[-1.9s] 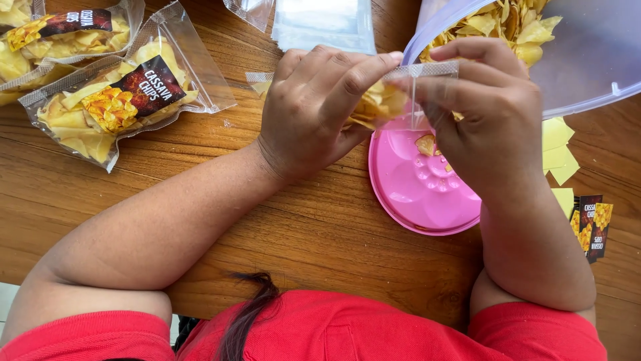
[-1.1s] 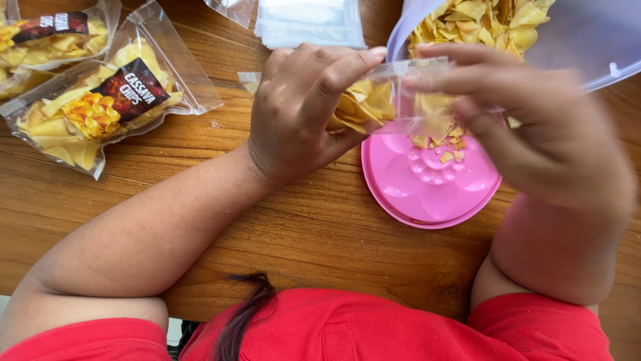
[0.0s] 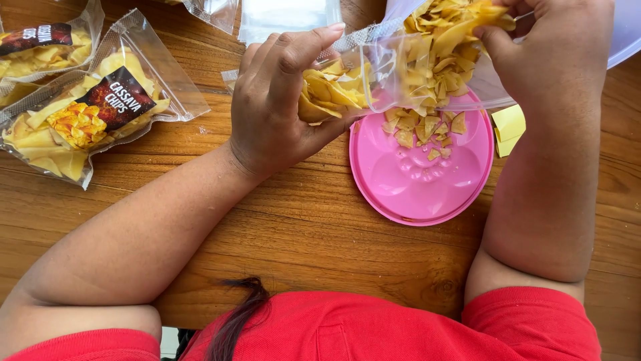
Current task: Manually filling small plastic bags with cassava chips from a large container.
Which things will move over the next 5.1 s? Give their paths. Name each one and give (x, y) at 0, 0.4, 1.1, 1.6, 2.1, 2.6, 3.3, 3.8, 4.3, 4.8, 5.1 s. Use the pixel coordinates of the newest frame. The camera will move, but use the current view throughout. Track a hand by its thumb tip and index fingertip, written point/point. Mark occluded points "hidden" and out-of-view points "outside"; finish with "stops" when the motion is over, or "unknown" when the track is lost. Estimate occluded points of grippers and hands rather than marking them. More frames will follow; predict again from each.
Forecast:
small clear unlabeled zip bag of chips: (346, 87) (348, 86) (344, 85) (344, 92) (345, 96) (348, 97) (350, 100) stops
small bunch of cassava chips: (465, 27) (485, 11) (509, 14) (417, 69) (385, 75) hidden hidden hidden hidden hidden hidden
left hand: (367, 111)/(333, 36) (366, 110)/(335, 34) (367, 112)/(336, 32) (369, 120)/(342, 41) (367, 123)/(351, 47) (372, 125)/(358, 52) (372, 127)/(358, 55) (373, 129)/(359, 54) (378, 128)/(365, 62) (376, 130)/(366, 57) (375, 130)/(364, 57)
right hand: (482, 32)/(499, 21) outside/(510, 2) (493, 32)/(542, 4) (408, 68)/(447, 73) (392, 70)/(394, 64) (396, 86)/(408, 75) (390, 107)/(406, 96) (417, 80)/(426, 82) (393, 93)/(400, 94) (407, 105)/(404, 89) (417, 78)/(434, 88)

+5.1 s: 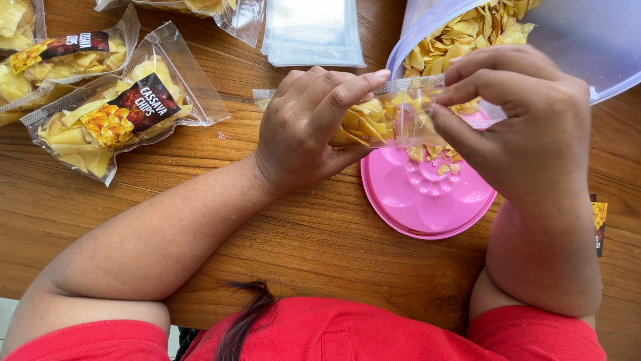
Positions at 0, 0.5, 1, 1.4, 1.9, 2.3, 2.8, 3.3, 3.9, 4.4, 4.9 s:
pale yellow cassava chip: hidden hidden hidden hidden hidden hidden hidden hidden hidden (457, 66) (474, 105)
left hand: (388, 144)/(381, 76) (388, 143)/(379, 79) (390, 150)/(382, 85) (389, 148)/(385, 84) (387, 144)/(380, 83) (384, 145)/(381, 87) (386, 146)/(378, 84) (387, 146)/(380, 84) (387, 142)/(372, 71) (384, 130)/(358, 58) (384, 144)/(367, 71)
right hand: (429, 97)/(446, 107) (402, 118)/(397, 115) (404, 121)/(396, 122) (413, 137)/(400, 129) (427, 125)/(405, 132) (405, 130)/(416, 162) (396, 107)/(405, 98) (401, 108)/(415, 115) (450, 95)/(482, 84) (460, 70)/(476, 49) (484, 112)/(516, 69)

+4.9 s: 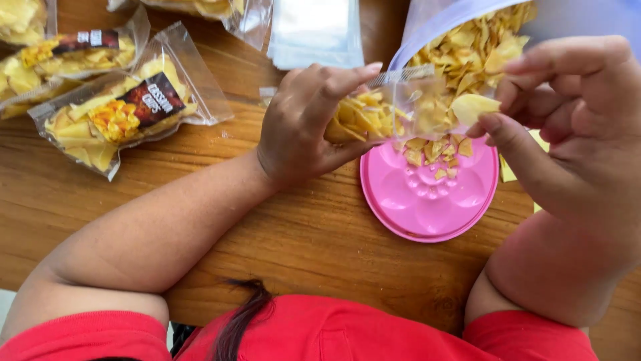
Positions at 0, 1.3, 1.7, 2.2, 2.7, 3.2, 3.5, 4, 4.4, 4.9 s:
small clear unlabeled zip bag of chips: (371, 111) (364, 117) (363, 128) (357, 133) (380, 132) (390, 140) (399, 187) (395, 188) (397, 186) (394, 182)
left hand: (386, 144)/(372, 72) (386, 142)/(365, 92) (385, 146)/(370, 106) (383, 153)/(368, 108) (399, 167)/(370, 98) (383, 172)/(386, 100) (390, 223)/(399, 153) (384, 227)/(396, 153) (386, 224)/(396, 154) (384, 219)/(391, 151)
right hand: (483, 114)/(514, 73) (409, 102)/(402, 99) (404, 119)/(387, 114) (409, 129)/(388, 108) (459, 116)/(451, 111) (439, 97)/(465, 33) (478, 44)/(474, 32) (430, 65)/(439, 42) (467, 26)/(477, 15) (473, 30)/(476, 18)

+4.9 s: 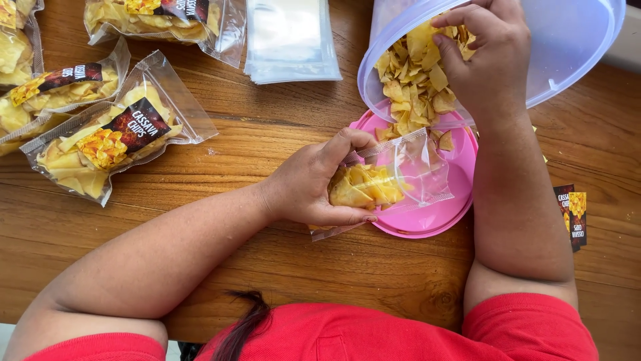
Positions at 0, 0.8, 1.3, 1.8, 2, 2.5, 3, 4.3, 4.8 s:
small clear unlabeled zip bag of chips: (377, 183) (368, 144) (362, 159) (360, 153) (363, 154) (357, 169) (356, 154) (377, 183) (380, 185)
long yellow cassava chip: hidden (452, 53) (396, 135) (381, 140) hidden hidden hidden hidden hidden
left hand: (371, 220)/(371, 155) (375, 186)/(341, 118) (377, 192)/(351, 134) (374, 183)/(355, 127) (374, 185)/(357, 129) (361, 216)/(372, 152) (368, 197)/(353, 133) (375, 216)/(374, 152) (376, 219)/(378, 152)
right hand: (439, 34)/(440, 23) (476, 42)/(500, 39) (402, 128)/(437, 145) (393, 129)/(418, 144) (401, 132)/(427, 149) (387, 127)/(407, 136) (380, 122)/(413, 130) (450, 31)/(473, 25) (447, 28)/(450, 28)

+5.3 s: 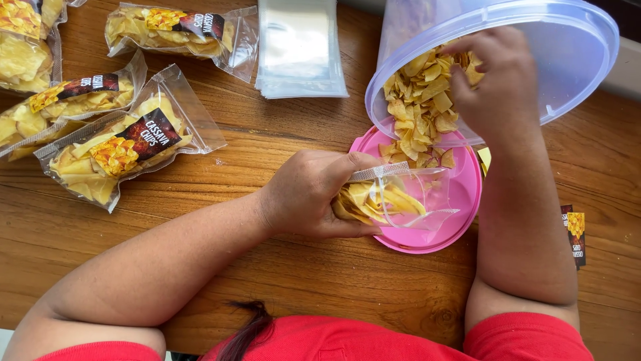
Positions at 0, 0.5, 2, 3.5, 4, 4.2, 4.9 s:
right hand: (453, 65)/(450, 55) (463, 44)/(478, 43) (408, 173)/(417, 188) (464, 74)/(458, 58) (464, 53)/(465, 51) (440, 60)/(429, 57) (469, 30)/(476, 39)

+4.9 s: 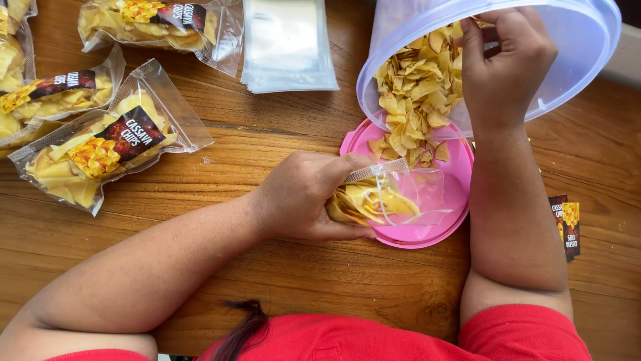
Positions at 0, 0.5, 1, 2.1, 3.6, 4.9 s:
small clear unlabeled zip bag of chips: (378, 198) (376, 197) (378, 204) (379, 209) (373, 186) (370, 185)
left hand: (371, 236)/(375, 166) (371, 234)/(375, 165) (371, 237)/(376, 172) (371, 240)/(377, 175) (379, 213)/(364, 158) (377, 213)/(365, 158)
right hand: (464, 17)/(471, 26) (447, 53)/(460, 35) (463, 28)/(469, 45) (431, 37)/(451, 66) (402, 161)/(406, 156) (396, 156)/(406, 169)

